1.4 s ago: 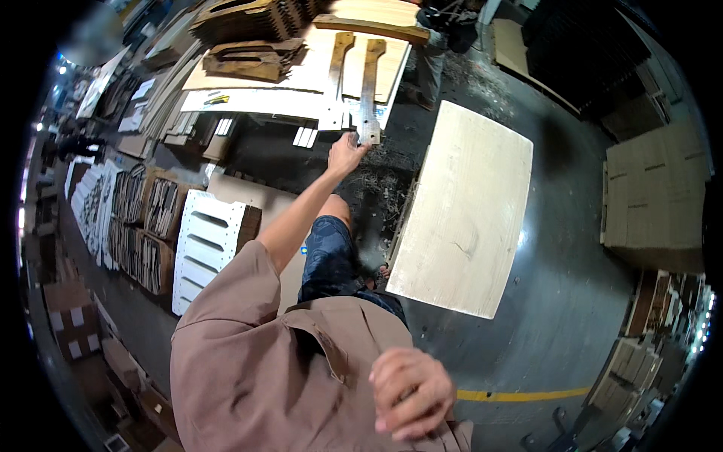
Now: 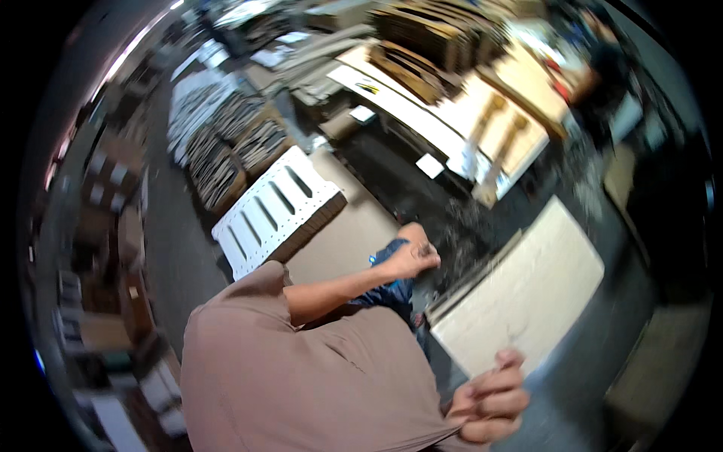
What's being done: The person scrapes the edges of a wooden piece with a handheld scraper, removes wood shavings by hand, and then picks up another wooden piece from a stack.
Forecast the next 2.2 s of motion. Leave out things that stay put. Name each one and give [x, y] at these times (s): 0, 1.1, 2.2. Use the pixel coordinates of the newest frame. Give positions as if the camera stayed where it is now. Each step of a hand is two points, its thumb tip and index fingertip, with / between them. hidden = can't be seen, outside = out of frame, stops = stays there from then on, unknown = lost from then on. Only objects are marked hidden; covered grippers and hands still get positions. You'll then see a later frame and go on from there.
right hand: [457, 417]/[455, 427] outside outside

